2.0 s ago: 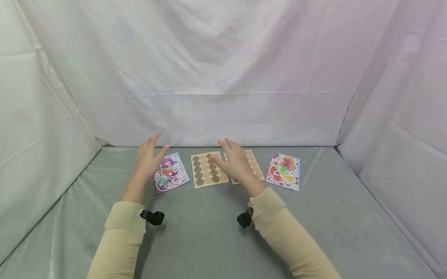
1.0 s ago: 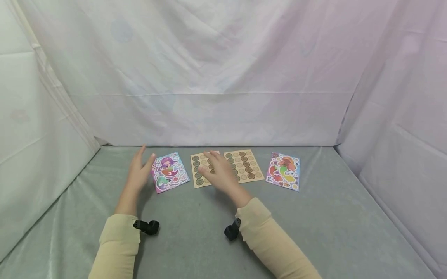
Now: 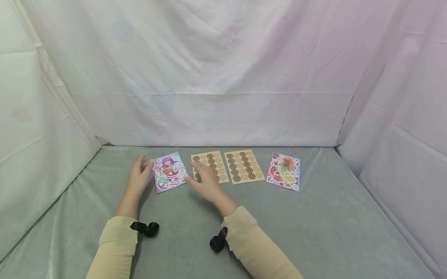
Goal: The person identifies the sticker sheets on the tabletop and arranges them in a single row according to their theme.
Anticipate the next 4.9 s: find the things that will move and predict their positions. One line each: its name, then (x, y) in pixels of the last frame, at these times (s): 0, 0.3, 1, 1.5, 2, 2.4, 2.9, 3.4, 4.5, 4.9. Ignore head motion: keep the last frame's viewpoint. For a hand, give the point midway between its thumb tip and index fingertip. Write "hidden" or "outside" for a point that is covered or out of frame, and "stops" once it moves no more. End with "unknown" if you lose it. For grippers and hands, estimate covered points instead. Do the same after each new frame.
left hand: (145, 157) (146, 158) (146, 162) (149, 167) (151, 169) (152, 169) (153, 169) (151, 168) (146, 167) (146, 166)

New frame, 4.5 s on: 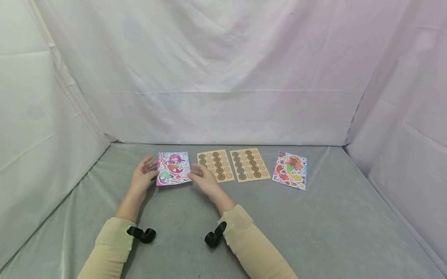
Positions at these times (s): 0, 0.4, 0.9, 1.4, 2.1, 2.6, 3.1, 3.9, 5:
purple-haired mermaid sticker sheet: (174, 168) (175, 167) (177, 166) (176, 167) (172, 167) (168, 169) (171, 173) (167, 184) (157, 198)
left hand: (153, 164) (153, 163) (155, 163) (155, 162) (153, 161) (149, 163) (153, 165) (149, 177) (139, 191)
right hand: (190, 169) (191, 170) (194, 170) (194, 169) (191, 169) (187, 172) (189, 176) (185, 185) (175, 200)

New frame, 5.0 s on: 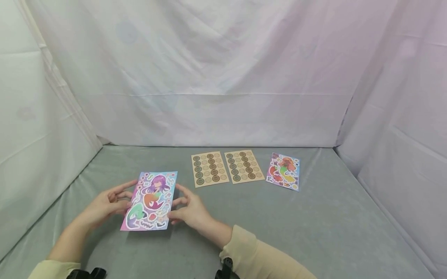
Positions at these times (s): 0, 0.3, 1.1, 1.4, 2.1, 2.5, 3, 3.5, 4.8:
purple-haired mermaid sticker sheet: (152, 200) (150, 204) (149, 212) (148, 215) (147, 217) (147, 218) stops
left hand: (133, 193) (132, 196) (129, 203) (130, 205) (129, 206) (129, 208) (129, 210) (129, 210) (130, 205)
right hand: (170, 201) (169, 204) (167, 212) (167, 214) (167, 217) (166, 217) (166, 218) (165, 220) (161, 215)

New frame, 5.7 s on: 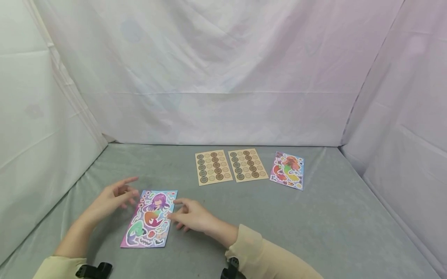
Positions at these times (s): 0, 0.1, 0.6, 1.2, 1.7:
left hand: (135, 186) (135, 185) (140, 178) (153, 173) (169, 168)
right hand: (168, 211) (169, 210) (175, 205) (188, 194) (205, 182)

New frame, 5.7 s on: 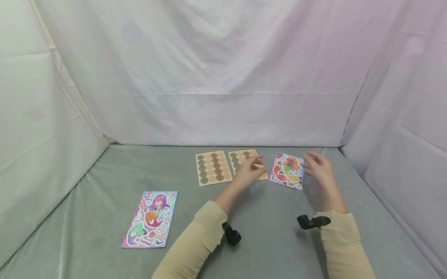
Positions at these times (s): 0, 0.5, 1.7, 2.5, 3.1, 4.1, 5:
left hand: (267, 163) (274, 164) (274, 169) (278, 172) (278, 172) (277, 169) (273, 167)
right hand: (309, 153) (310, 157) (310, 166) stops

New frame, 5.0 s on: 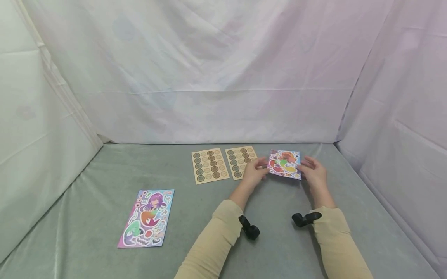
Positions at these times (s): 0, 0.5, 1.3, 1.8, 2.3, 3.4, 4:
orange-haired mermaid sticker sheet: (284, 164) (283, 162) (281, 159) (279, 156) (276, 156) (275, 151) (274, 150)
left hand: (270, 165) (267, 164) (264, 162) (261, 158) (259, 156) (258, 150) (256, 147)
right hand: (305, 161) (304, 161) (301, 158) (299, 155) (295, 153) (294, 149) (293, 146)

